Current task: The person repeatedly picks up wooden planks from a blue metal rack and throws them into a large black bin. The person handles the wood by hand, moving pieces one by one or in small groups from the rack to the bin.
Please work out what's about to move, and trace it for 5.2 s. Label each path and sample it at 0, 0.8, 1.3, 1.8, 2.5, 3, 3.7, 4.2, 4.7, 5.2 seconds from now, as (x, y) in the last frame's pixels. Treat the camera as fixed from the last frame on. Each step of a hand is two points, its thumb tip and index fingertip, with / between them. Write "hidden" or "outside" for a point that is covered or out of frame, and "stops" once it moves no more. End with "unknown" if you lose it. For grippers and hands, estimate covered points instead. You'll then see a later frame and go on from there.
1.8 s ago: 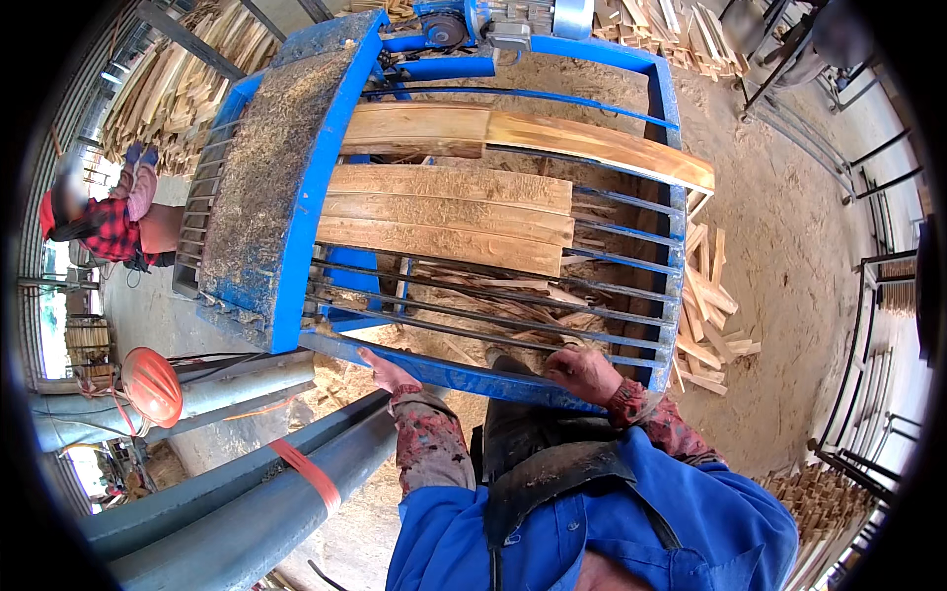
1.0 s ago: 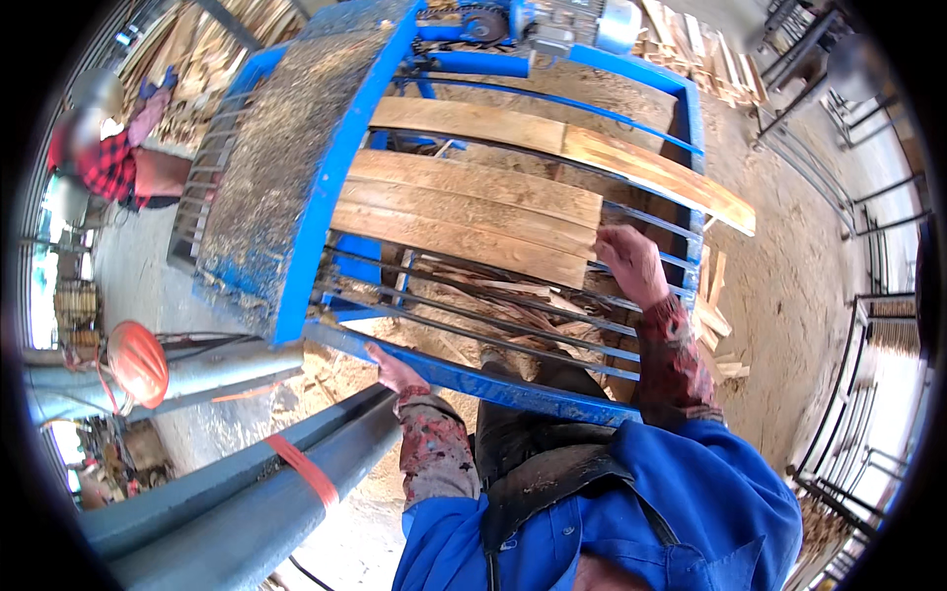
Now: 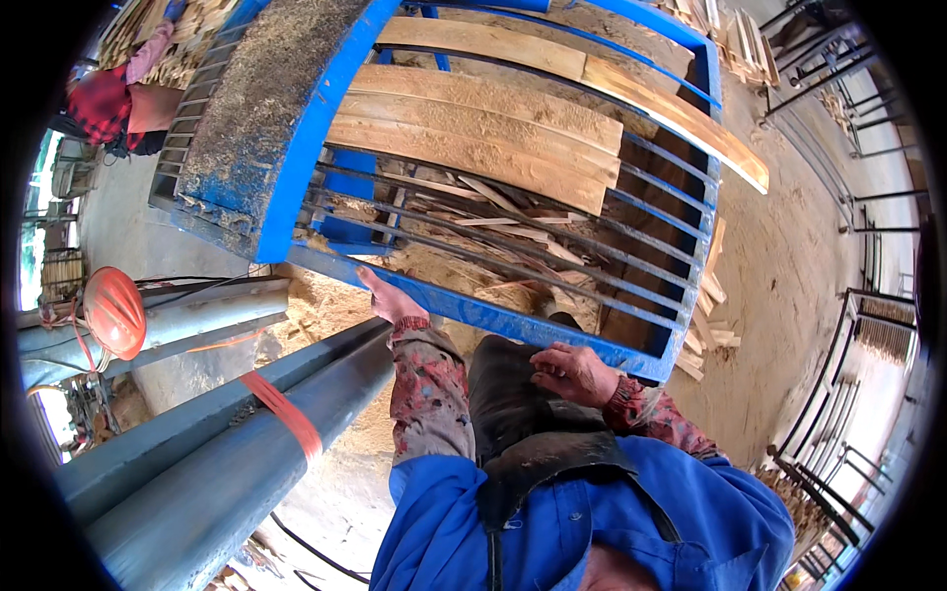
bundle of wood scraps: hidden (496, 235) (496, 235) (496, 235) (498, 235) (496, 238) (495, 243) (495, 257) (493, 276) (497, 295)
left hand: (360, 263)/(384, 284) (440, 356)/(448, 361) (482, 328)/(483, 334) (510, 298)/(510, 303) (498, 279)/(499, 282) (488, 278)/(485, 287) (497, 262)/(497, 273) (498, 266)/(499, 266) (500, 274)/(500, 271) (499, 288)/(502, 284)
right hand: (538, 379)/(538, 364) (530, 338)/(536, 335) (547, 277)/(550, 276) (550, 232)/(553, 220) (540, 217)/(539, 212) (536, 214)/(552, 205) (528, 238)/(539, 242) (522, 261)/(530, 262) (511, 276)/(520, 272) (511, 289)/(539, 273)

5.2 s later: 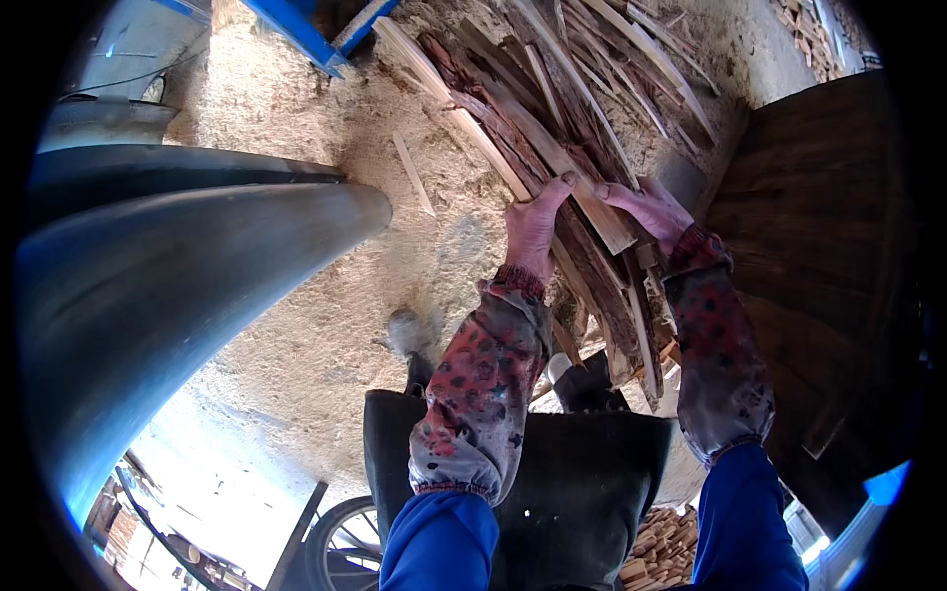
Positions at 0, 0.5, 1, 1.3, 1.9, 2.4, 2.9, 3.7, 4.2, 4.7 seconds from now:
bundle of wood scraps: (555, 192) (552, 232) (580, 316) (583, 362) (453, 425) (287, 534) outside (388, 586) (386, 577) (386, 577)
left hand: (567, 178)/(563, 175) (575, 250)/(573, 247) (606, 384)/(603, 367) (603, 443)/(606, 428) (428, 582)/(458, 562) outside outside outside outside outside
right hand: (600, 189)/(630, 187) (610, 267)/(610, 257) (636, 373)/(633, 358) (633, 437)/(633, 419) (481, 547)/(495, 513) outside outside outside outside outside

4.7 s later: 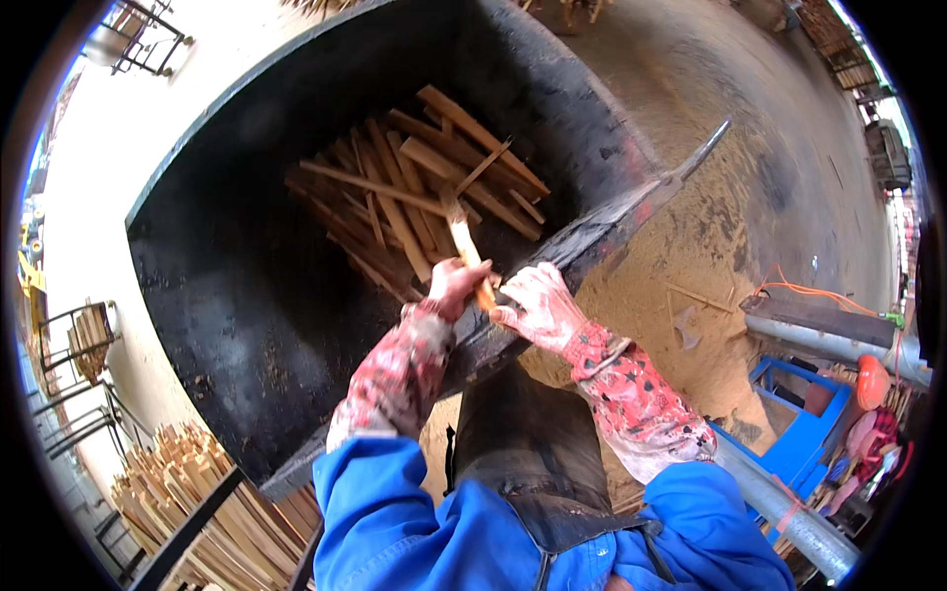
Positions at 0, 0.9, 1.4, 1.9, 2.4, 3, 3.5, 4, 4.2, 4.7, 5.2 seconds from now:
pale wood stick: (468, 251) (512, 317) hidden hidden hidden hidden hidden hidden hidden hidden hidden
reddish bark-covered plank: hidden hidden hidden hidden hidden outside outside outside outside (651, 583) outside
left hand: (485, 265)/(483, 270) (542, 247)/(511, 228) (521, 227)/(507, 231) (491, 99)/(471, 122) (673, 158)/(660, 146) (717, 349)/(714, 348) (723, 386)/(721, 384) (731, 419)/(730, 417) (724, 446)/(722, 443) (712, 505)/(709, 501) (717, 527)/(713, 525)
right hand: (494, 319)/(506, 296) (617, 376)/(622, 368) (653, 416)/(651, 416) (648, 410)/(643, 413) (657, 402)/(648, 405) (656, 454)/(645, 458) (675, 463)/(662, 465) (683, 556)/(679, 555) outside outside outside

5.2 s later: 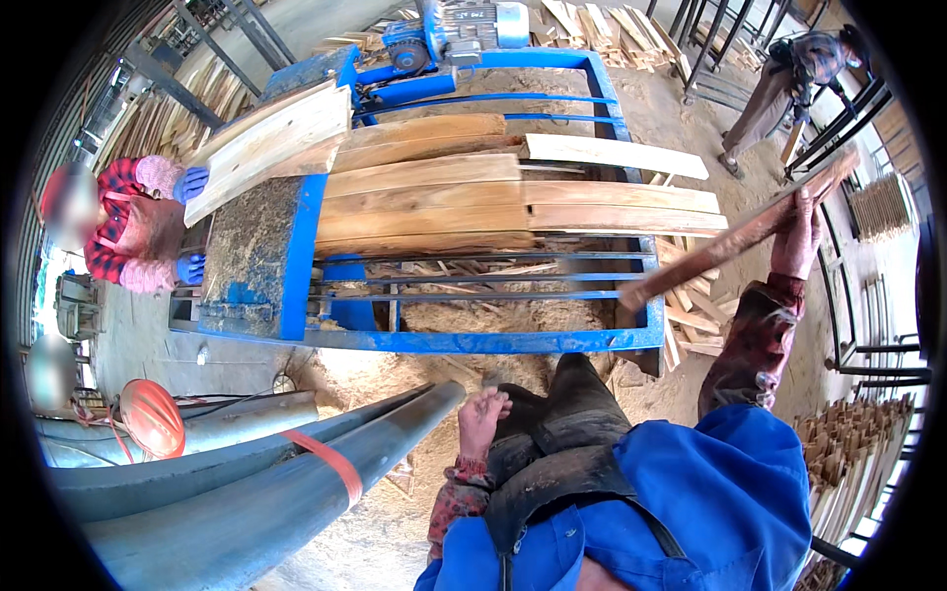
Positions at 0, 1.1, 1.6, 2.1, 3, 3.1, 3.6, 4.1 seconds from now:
reddish bark-covered plank: (740, 233) (478, 337) (461, 320) (483, 294) (436, 339) (436, 340) (456, 317) (455, 325)
bark-edged wood strip: (429, 245) (624, 260) (712, 219) (475, 232) (459, 336) (459, 338) (468, 324) (466, 363)
short pale wood strip: hidden hidden hidden hidden (400, 179) (399, 177) (451, 286) (438, 334)
left hand: (500, 395)/(501, 391) (485, 337)/(492, 319) (471, 318)/(476, 303) (480, 310)/(504, 288) (465, 335)/(467, 319) (464, 336)/(466, 321) (434, 322)/(463, 296) (432, 323)/(450, 313)
right hand: (799, 195)/(792, 188) (692, 254)/(684, 263) (752, 185)/(751, 187) (456, 220)/(448, 182) (470, 167)/(477, 161) (474, 165)/(481, 159) (564, 307)/(558, 292) (616, 199)/(618, 184)

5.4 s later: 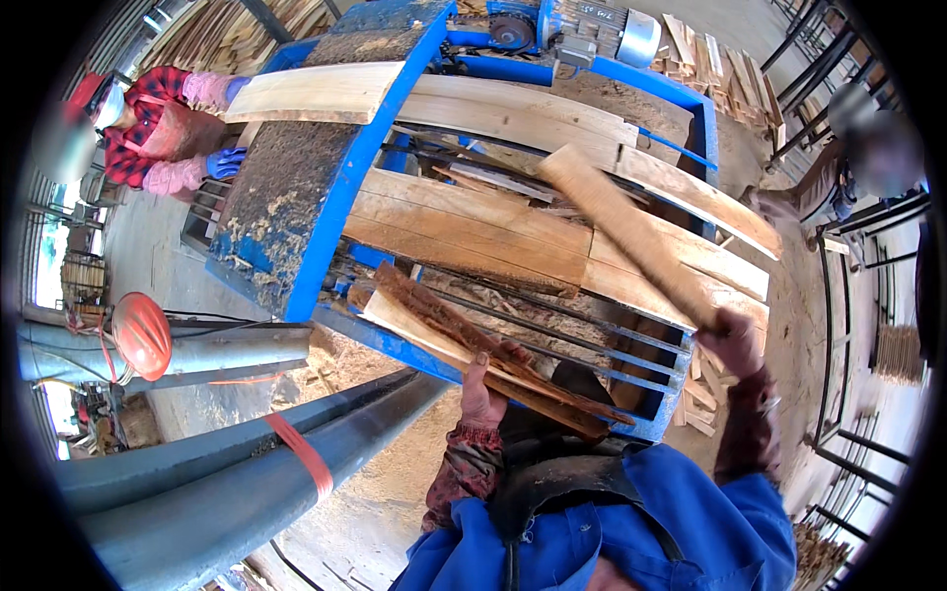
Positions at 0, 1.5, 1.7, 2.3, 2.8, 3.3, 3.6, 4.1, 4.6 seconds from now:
reddish bark-covered plank: (481, 343) (457, 420) (465, 418) (458, 406) (472, 407) (459, 405) (454, 412) (437, 421) (435, 426)
short pale wood strip: (451, 350) (429, 408) (436, 404) (445, 393) (439, 390) (434, 386) (430, 384) (417, 397) (416, 397)
tan wooden plank: (629, 236) (471, 402) (479, 401) (453, 376) (475, 396) (466, 393) (466, 398) (449, 420) (435, 431)
tan bark-edged plank: (462, 257) (444, 252) (442, 252) (480, 382) (506, 393) (480, 375) (480, 379) (484, 409) (483, 421)
long thin wood strip: hidden hidden hidden hidden (491, 232) (491, 232) (491, 232) (479, 220) (488, 262)
left hand: (483, 355)/(497, 339) (431, 412)/(459, 378) (438, 408)/(463, 374) (425, 406)/(456, 363) (443, 396)/(474, 359) (447, 411)/(479, 366) (455, 419)/(479, 374) (447, 435)/(476, 397) (448, 431)/(473, 400)
right hand: (698, 335)/(711, 327) (556, 285)/(543, 260) (536, 290)/(539, 259) (571, 441)/(572, 415) (599, 430)/(604, 404) (542, 464)/(539, 410) (531, 446)/(521, 414) (565, 247)/(558, 227) (626, 361)/(629, 349)

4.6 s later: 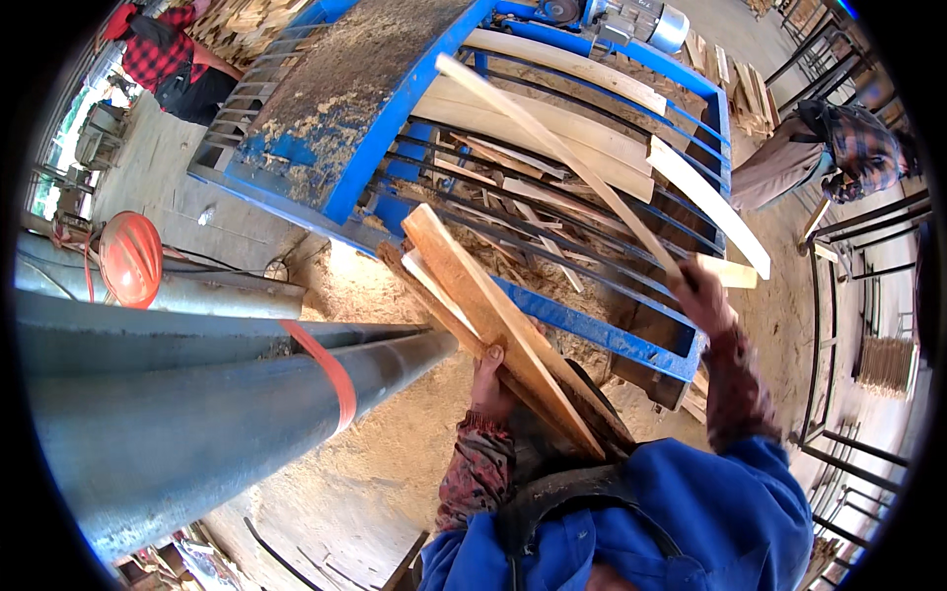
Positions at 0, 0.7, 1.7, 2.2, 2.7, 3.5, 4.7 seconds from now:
reddish bark-covered plank: (476, 347) (502, 362) (444, 511) outside outside hidden hidden
short pale wood strip: (459, 313) (511, 341) (436, 502) outside outside hidden hidden
tan wooden plank: (500, 328) (552, 354) (458, 497) outside outside hidden hidden
long thin wood strip: (562, 160) (556, 389) (449, 524) outside outside hidden hidden
left hand: (497, 348)/(516, 322) (552, 411)/(551, 381) (476, 539)/(470, 512) outside outside outside (448, 460)/(449, 460)
right hand: (670, 285)/(671, 275) (602, 474)/(616, 432) (575, 528)/(557, 503) outside outside (502, 536)/(499, 522) (526, 456)/(534, 449)

